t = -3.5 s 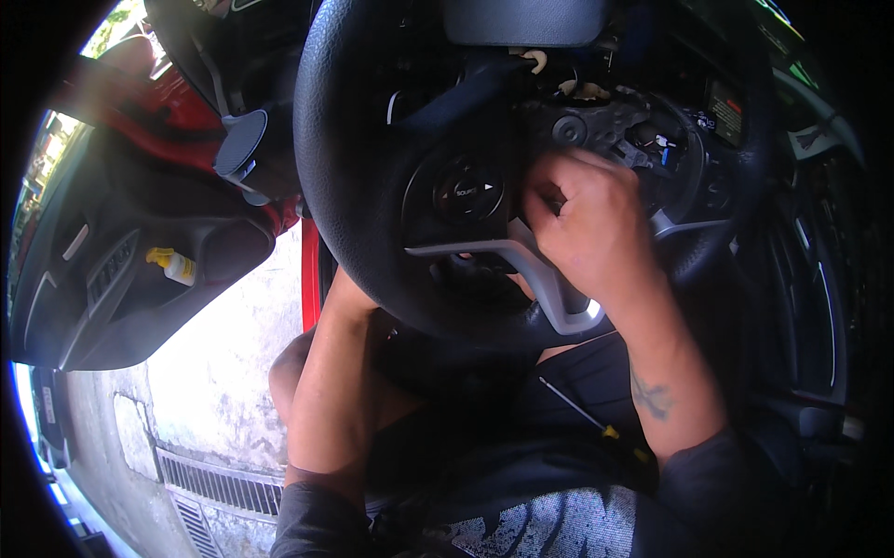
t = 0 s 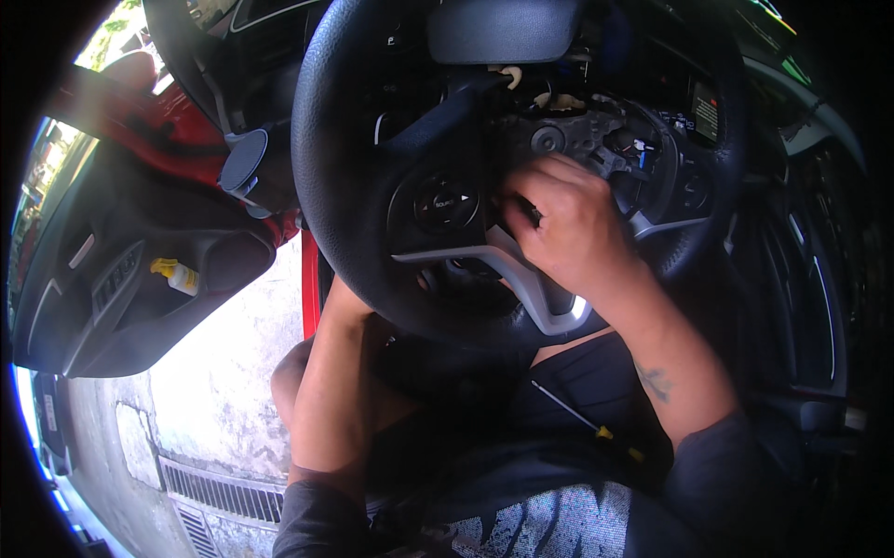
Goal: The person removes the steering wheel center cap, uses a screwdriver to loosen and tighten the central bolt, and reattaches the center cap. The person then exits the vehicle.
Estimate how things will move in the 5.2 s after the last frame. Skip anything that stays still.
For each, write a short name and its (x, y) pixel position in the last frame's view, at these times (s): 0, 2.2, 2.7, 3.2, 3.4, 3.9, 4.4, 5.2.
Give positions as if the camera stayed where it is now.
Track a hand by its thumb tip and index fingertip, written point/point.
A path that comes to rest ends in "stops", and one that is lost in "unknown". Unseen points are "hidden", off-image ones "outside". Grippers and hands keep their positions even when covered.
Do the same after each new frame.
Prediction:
right hand: (515, 201)/(511, 191) (517, 201)/(511, 192) (516, 201)/(511, 189) (510, 202)/(508, 192) (510, 204)/(506, 192) (512, 211)/(510, 203) (511, 205)/(508, 201) (546, 227)/(555, 197)

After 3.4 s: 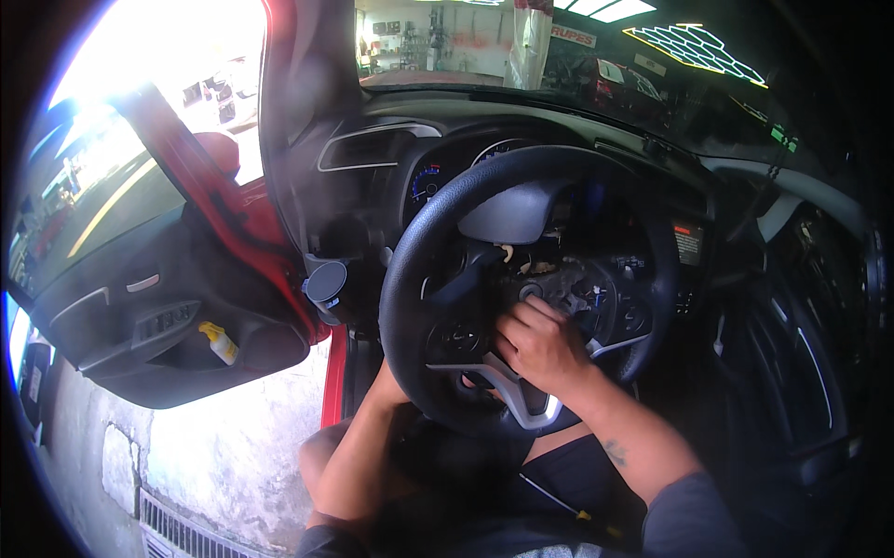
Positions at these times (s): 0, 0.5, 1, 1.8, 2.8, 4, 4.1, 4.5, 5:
yellow and black screwdriver: (578, 513) (578, 513) (578, 513) (578, 513) (697, 425) (567, 392) (568, 390) (567, 391) (529, 405)
left hand: (456, 369)/(452, 325) (457, 371)/(456, 329) (460, 372)/(455, 331) (465, 365)/(460, 335) (483, 372)/(482, 348) (486, 368)/(489, 349) stops
right hand: (507, 339)/(503, 330) (508, 343)/(506, 338) (507, 339)/(504, 336) (527, 355)/(533, 335) (709, 474)/(734, 439) (617, 422)/(606, 409) (616, 422)/(604, 408) (617, 421)/(602, 408) (565, 470)/(558, 457)

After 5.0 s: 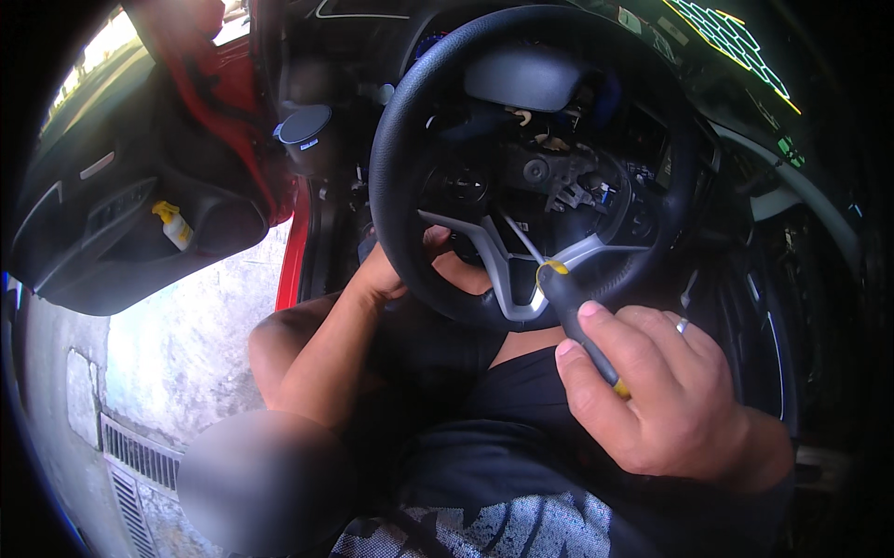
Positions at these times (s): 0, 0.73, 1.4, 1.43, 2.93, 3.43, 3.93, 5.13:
yellow and black screwdriver: (549, 271) (549, 275) (514, 267) (515, 268) (511, 277) (531, 269) (519, 275) (516, 294)
left hand: (471, 237)/(477, 224) (468, 228)/(474, 222) (587, 499)/(650, 465) (606, 477)/(665, 439) (641, 458)/(601, 409) (675, 452)/(638, 403) (652, 446)/(599, 418) (643, 439)/(605, 431)
right hand: (578, 362)/(579, 341) (548, 358)/(597, 330) (456, 326)/(468, 306) (457, 327)/(466, 306) (463, 310)/(498, 273) (466, 289)/(512, 270) (468, 313)/(504, 288) (467, 326)/(502, 275)

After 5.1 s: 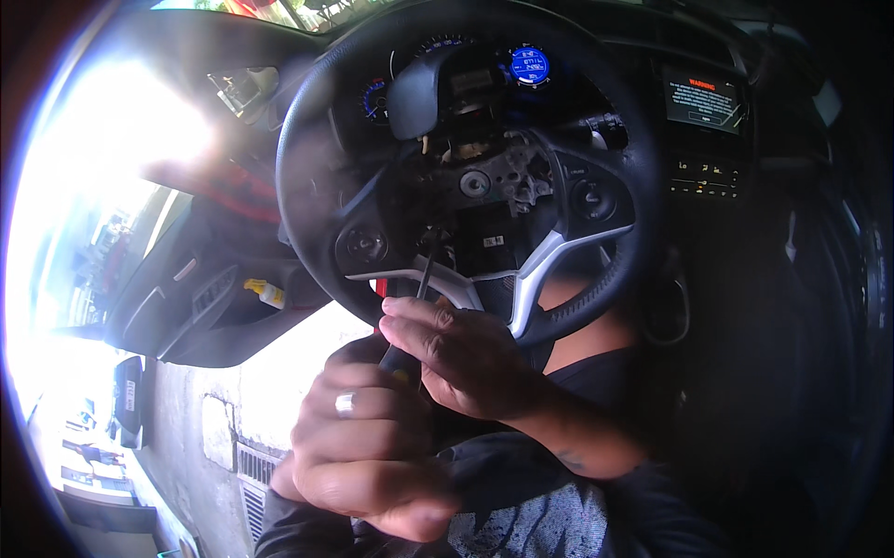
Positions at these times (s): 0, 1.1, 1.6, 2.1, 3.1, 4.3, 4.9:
yellow and black screwdriver: (408, 335) (399, 336) (415, 343) (385, 336) (412, 289) (383, 317) (383, 316)
left hand: (461, 507)/(423, 480) (413, 503)/(417, 470) (480, 517)/(467, 470) (402, 522)/(376, 466) (385, 431)/(348, 388) (379, 361)/(359, 330) (385, 372)/(362, 316)
right hand: (406, 360)/(382, 323) (402, 344)/(385, 316) (406, 349)/(394, 317) (394, 351)/(377, 320) (391, 360)/(387, 329) (389, 286)/(366, 297) (391, 283)/(374, 290)

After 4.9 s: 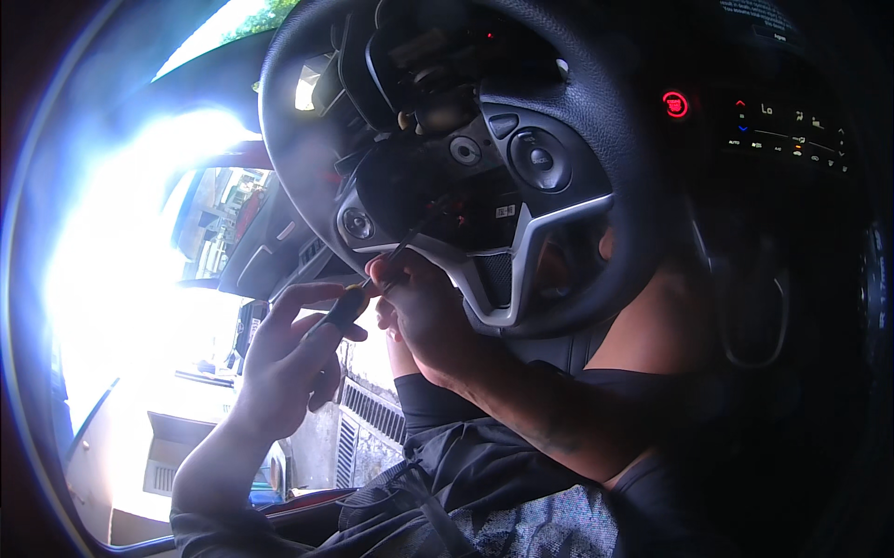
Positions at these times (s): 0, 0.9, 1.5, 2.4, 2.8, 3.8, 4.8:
yellow and black screwdriver: (362, 292) (512, 392) (630, 447) (643, 441) (659, 441) (830, 453) (833, 446)
left hand: (346, 342)/(341, 291) (452, 270)/(462, 243) (474, 249)/(482, 231) (472, 239)/(483, 222) (463, 239)/(469, 212) (486, 255)/(484, 226) (484, 256)/(491, 238)
right hand: (374, 262)/(366, 266) (481, 413)/(472, 403) (605, 445)/(609, 442) (614, 440)/(621, 438) (630, 439)/(636, 436) (819, 467)/(835, 440) (810, 477)/(830, 463)

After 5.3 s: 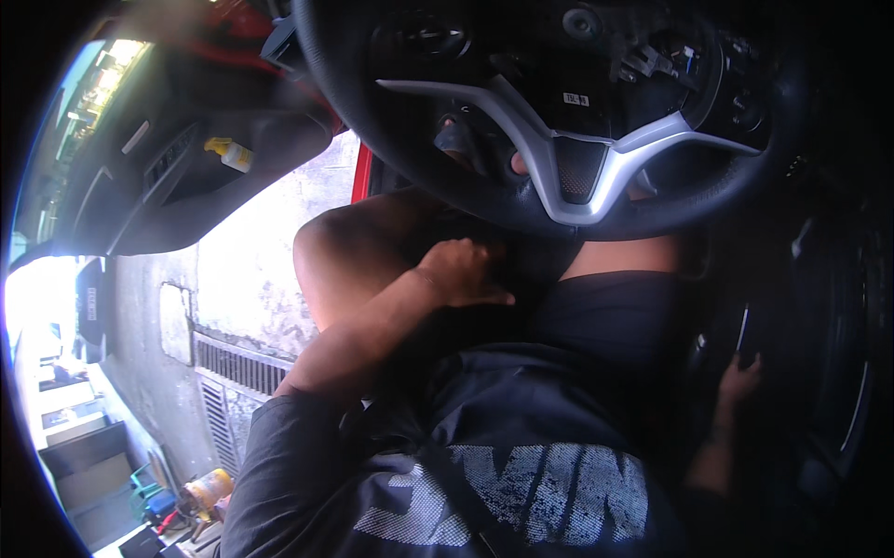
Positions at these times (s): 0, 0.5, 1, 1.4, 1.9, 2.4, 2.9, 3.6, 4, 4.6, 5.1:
small black plastic cover: hidden (512, 300) (492, 267) (459, 223) (437, 196) (410, 189) (474, 140) hidden hidden hidden hidden
left hand: (498, 302)/(489, 255) (501, 304)/(501, 276) (476, 298)/(459, 276) (435, 245)/(439, 220) (426, 234)/(408, 185) (408, 228)/(383, 179) (464, 149)/(450, 99) (489, 125)/(498, 111) (517, 137)/(514, 90) (523, 128)/(509, 66) (513, 131)/(500, 71)
right hand: (739, 354)/(761, 352) (757, 302)/(787, 286) (530, 309)/(529, 288) (485, 261)/(490, 252) (491, 205)/(472, 212) (493, 199)/(475, 197) (508, 178)/(507, 158) (632, 312)/(651, 276) (630, 307)/(644, 276) (627, 306)/(639, 276) (614, 312)/(625, 281)

